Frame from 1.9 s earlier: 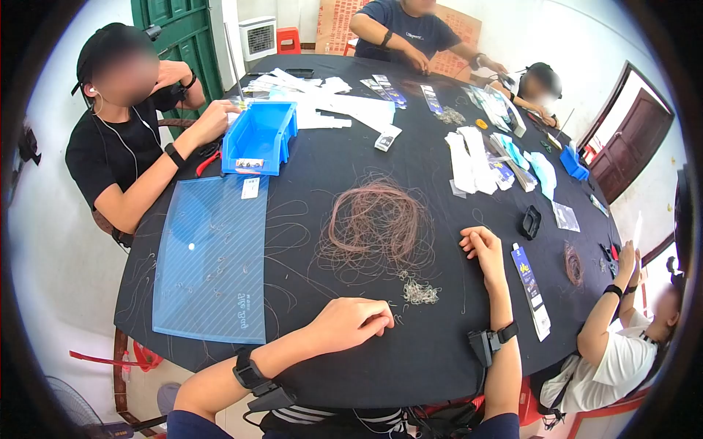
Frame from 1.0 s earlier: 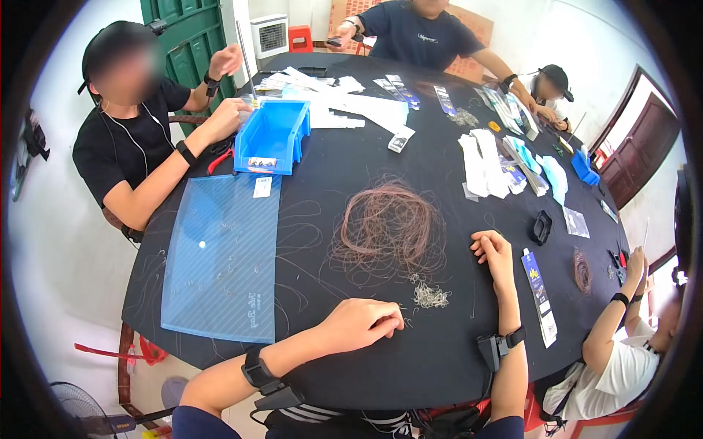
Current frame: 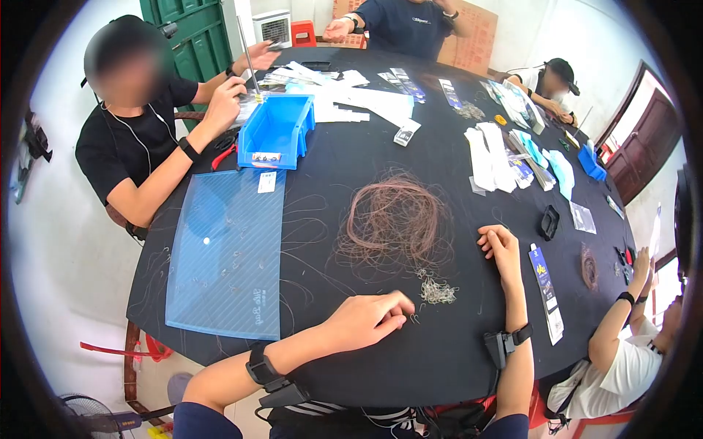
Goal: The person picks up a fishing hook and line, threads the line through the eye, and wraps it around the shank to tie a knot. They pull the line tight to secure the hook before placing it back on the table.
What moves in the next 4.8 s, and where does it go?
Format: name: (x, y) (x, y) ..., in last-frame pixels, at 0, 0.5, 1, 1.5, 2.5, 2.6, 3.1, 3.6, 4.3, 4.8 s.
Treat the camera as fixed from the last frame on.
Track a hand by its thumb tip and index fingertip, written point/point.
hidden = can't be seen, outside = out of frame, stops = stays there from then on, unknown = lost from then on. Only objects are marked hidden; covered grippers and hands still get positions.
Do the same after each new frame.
left hand: (402, 318)/(409, 309) (396, 315)/(411, 291) (395, 320)/(412, 305) (398, 319)/(410, 305) (422, 349)/(420, 351) (422, 348)/(422, 350) (420, 351)/(416, 350) (421, 356)/(418, 350) (415, 351)/(427, 334) (410, 339)/(422, 334)

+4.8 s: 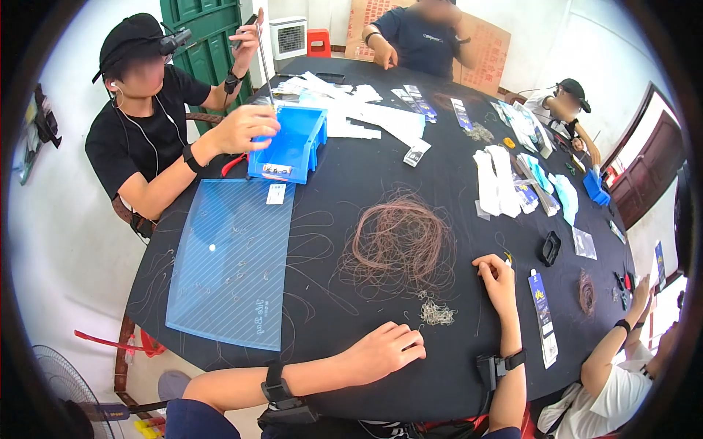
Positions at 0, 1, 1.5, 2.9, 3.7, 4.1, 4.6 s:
left hand: (407, 358)/(418, 354) (406, 355)/(418, 352) (407, 359)/(418, 353) (407, 359)/(411, 353) (407, 360)/(410, 356) (416, 360)/(431, 345) (409, 358)/(425, 342)

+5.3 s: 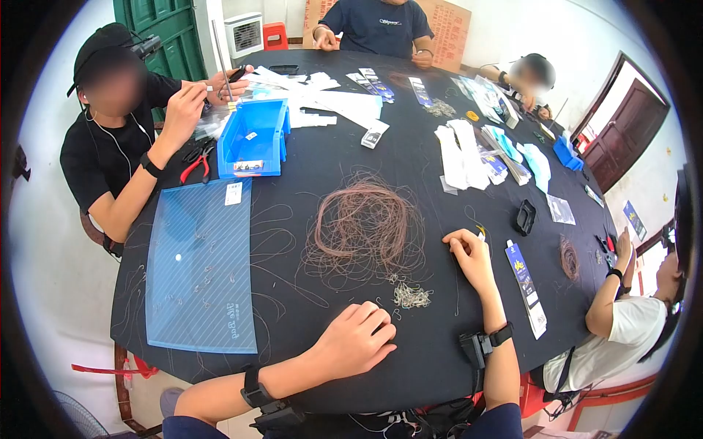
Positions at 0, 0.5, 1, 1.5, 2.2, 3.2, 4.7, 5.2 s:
left hand: (390, 347)/(388, 338) (390, 348)/(396, 325) stops
right hand: (452, 241)/(446, 240) (452, 241)/(447, 240) (461, 234)/(454, 233) outside (455, 213)/(441, 217) unknown

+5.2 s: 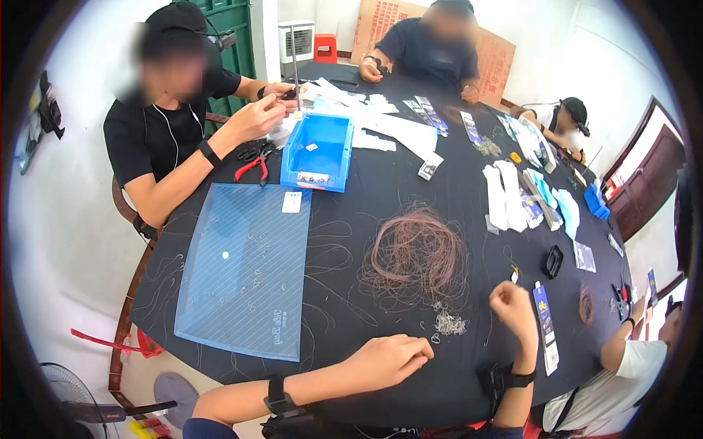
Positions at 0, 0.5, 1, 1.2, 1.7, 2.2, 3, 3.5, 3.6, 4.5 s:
thin fishing line strand: (491, 318) (491, 318) (491, 318) (491, 309) (482, 310) (474, 317) (441, 343) (435, 351) stops
left hand: (425, 362)/(428, 355) (421, 363)/(432, 350) (419, 364)/(432, 350) (418, 363)/(430, 350) (419, 364)/(430, 351) (418, 364)/(430, 349) (429, 351)/(436, 313) (429, 351)/(428, 345) stops
right hand: (494, 299)/(494, 302) (505, 305)/(511, 308) (485, 325)/(501, 325) (493, 293)/(499, 290) (482, 307)/(490, 306) (477, 317)/(483, 311) (442, 344)/(448, 337) (435, 354)/(440, 345) stops

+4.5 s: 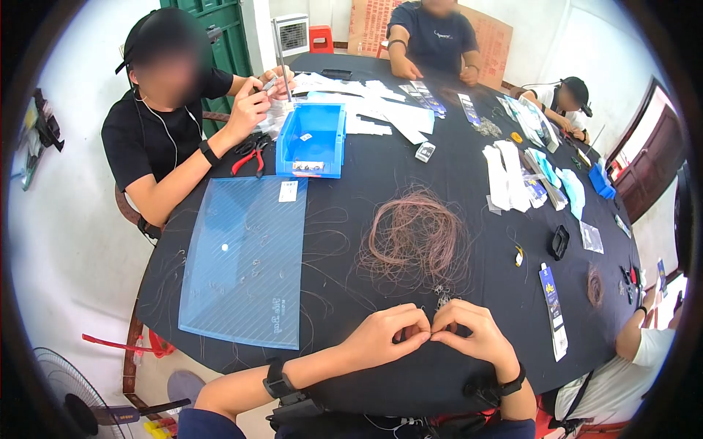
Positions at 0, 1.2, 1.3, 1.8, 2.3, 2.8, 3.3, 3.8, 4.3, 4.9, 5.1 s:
thin fishing line strand: (432, 335) (433, 334) (432, 334) (434, 334) (439, 327) (448, 314) (465, 349) (438, 336) (437, 346) (421, 354) (422, 357)
left hand: (425, 337)/(424, 334) (430, 339)/(431, 333) (429, 341)/(431, 334) (430, 340)/(428, 339) (430, 345)/(431, 340) (424, 334)/(424, 331) outside/(391, 432) (292, 373)/(279, 353) (302, 360)/(308, 343) (421, 357)/(409, 350) (420, 362)/(411, 357)
right hand: (433, 339)/(437, 329) (435, 339)/(438, 329) (436, 338)/(437, 330) (437, 335)/(438, 328) (446, 316)/(450, 312) (467, 295)/(464, 292) (509, 257)/(504, 259) (499, 261)/(497, 264) (476, 282)/(478, 286) (427, 357)/(427, 350) (426, 359)/(428, 353)

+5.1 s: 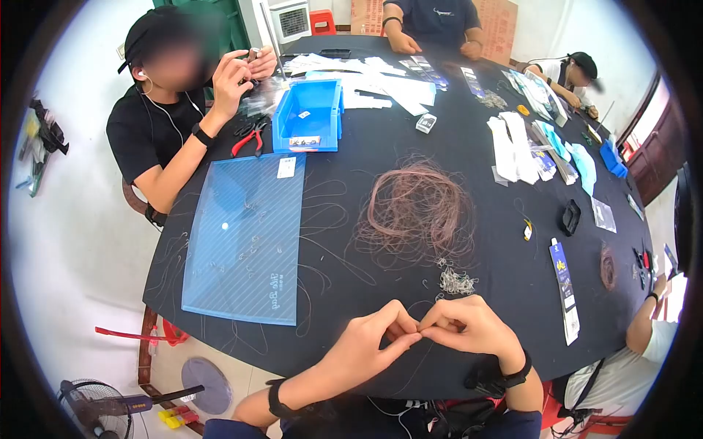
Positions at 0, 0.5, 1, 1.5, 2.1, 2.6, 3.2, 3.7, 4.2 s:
thin fishing line strand: (421, 334) (473, 319) (457, 291) (453, 291) (446, 305) (440, 296) (435, 296) (432, 295) (436, 301)
small silver fishing hook: (425, 283) (425, 283) (425, 283) (425, 295) (441, 306) (436, 300) (430, 296) (430, 293) (435, 300)
left hand: (417, 339)/(407, 332) (419, 411)/(426, 403) (407, 304)/(428, 284) (419, 298)/(420, 292) (433, 306)/(432, 300) (433, 301)/(431, 298) (429, 294)/(427, 294) (427, 293)/(424, 292) (432, 299)/(431, 298)
right hand: (424, 336)/(425, 329) (490, 254)/(489, 253) (463, 288)/(463, 286) (455, 292)/(458, 285) (450, 306)/(454, 298) (446, 294)/(449, 287) (445, 295)/(445, 289) (440, 296)/(440, 287) (440, 302)/(442, 293)

